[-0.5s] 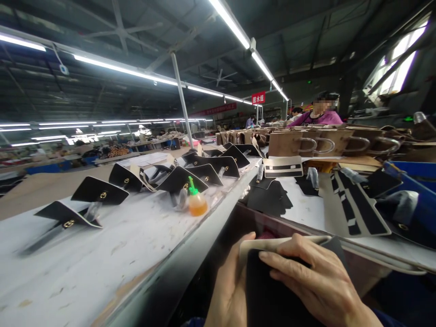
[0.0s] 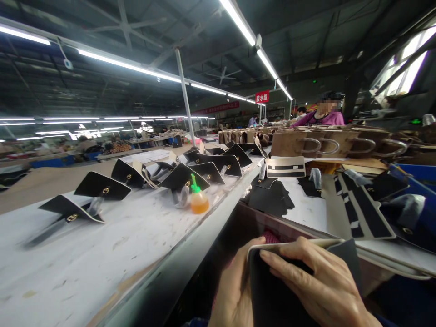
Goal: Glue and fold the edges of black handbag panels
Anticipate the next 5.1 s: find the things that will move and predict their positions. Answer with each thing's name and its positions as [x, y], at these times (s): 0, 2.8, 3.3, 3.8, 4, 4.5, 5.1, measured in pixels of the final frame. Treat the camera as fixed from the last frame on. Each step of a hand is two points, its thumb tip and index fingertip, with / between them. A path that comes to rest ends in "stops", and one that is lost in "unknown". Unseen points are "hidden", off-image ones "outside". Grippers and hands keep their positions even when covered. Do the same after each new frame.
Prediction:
cream-backed black handbag panel with handle: [290, 248] [249, 248] [254, 241] [258, 221] [259, 203] [248, 232] [267, 225]
black lining panel: [290, 295] [259, 286] [259, 281] [265, 256] [264, 231] [251, 255] [275, 269]
right hand: [283, 261]/[264, 254] [276, 240]/[266, 235] [273, 239]/[268, 244] [264, 218]/[260, 225] [268, 200]/[268, 211] [265, 236]/[254, 226] [306, 227]/[306, 237]

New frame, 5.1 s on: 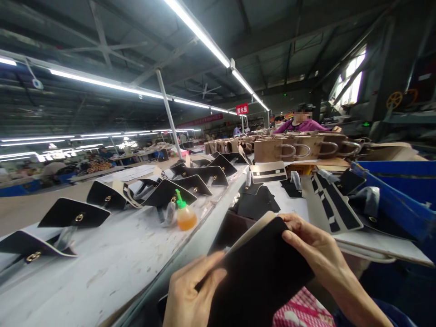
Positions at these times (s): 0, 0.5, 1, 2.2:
cream-backed black handbag panel with handle: [249, 233] [239, 255] [239, 250] [256, 253]
black lining panel: [259, 277] [257, 281] [260, 276] [270, 292]
left hand: [219, 266]/[227, 253] [224, 278]/[236, 265] [237, 259]/[246, 256] [250, 262]/[255, 271]
right hand: [282, 230]/[284, 239] [283, 227]/[291, 238] [280, 230]/[289, 242] [272, 251]/[286, 268]

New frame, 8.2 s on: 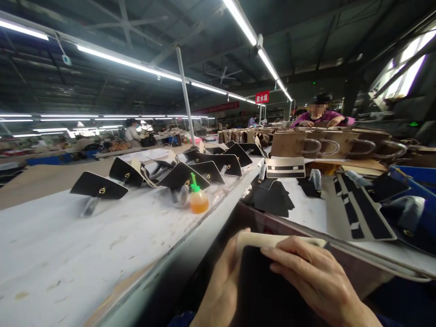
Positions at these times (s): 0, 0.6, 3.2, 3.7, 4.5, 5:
cream-backed black handbag panel with handle: [276, 242] [284, 246] [250, 247] [252, 248] [266, 227] [256, 243]
black lining panel: [276, 292] [284, 293] [263, 288] [265, 284] [257, 262] [284, 279]
right hand: [278, 260]/[264, 256] [285, 256]/[262, 250] [279, 242]/[270, 237] [270, 242]/[264, 249] [303, 233]/[304, 241] [317, 235]/[319, 238]

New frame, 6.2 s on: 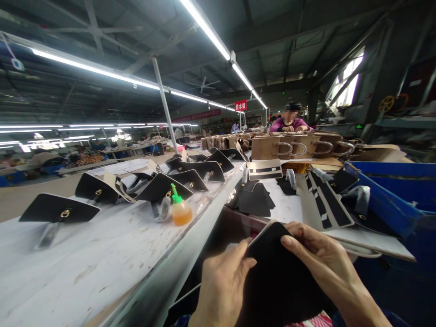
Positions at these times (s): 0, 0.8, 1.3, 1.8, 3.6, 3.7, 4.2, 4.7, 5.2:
cream-backed black handbag panel with handle: [252, 240] [257, 247] [256, 247] [264, 239] [267, 280] [272, 277] [271, 265] [255, 276] [258, 286]
left hand: [247, 257]/[255, 242] [246, 263]/[250, 285] [251, 261]/[256, 251] [257, 240]/[264, 248] [202, 232]/[204, 236] [211, 222]/[212, 231] [228, 229]/[230, 238] [221, 232]/[223, 240] [234, 235]/[229, 257]
right hand: [280, 237]/[284, 248] [276, 242]/[287, 260] [277, 238]/[288, 255] [270, 242]/[279, 258] [286, 246]/[284, 252] [286, 238]/[287, 246] [285, 228]/[289, 239] [266, 240]/[266, 241] [232, 260]/[235, 231]

